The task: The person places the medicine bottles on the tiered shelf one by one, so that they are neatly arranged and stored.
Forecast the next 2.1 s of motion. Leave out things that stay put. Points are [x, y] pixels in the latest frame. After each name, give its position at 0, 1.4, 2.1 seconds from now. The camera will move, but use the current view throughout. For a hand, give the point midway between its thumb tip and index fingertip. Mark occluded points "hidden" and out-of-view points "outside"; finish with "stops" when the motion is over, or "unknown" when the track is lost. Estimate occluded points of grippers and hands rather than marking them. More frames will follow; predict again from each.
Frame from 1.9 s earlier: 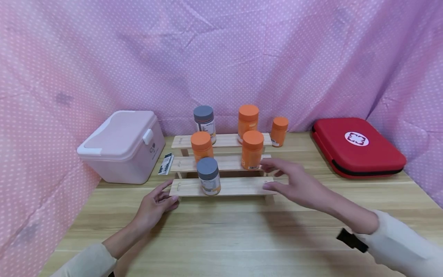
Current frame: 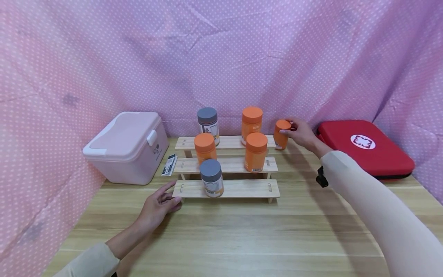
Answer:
small orange medicine bottle: [282, 135] [295, 171] [259, 177]
right hand: [281, 126] [300, 164] [258, 173]

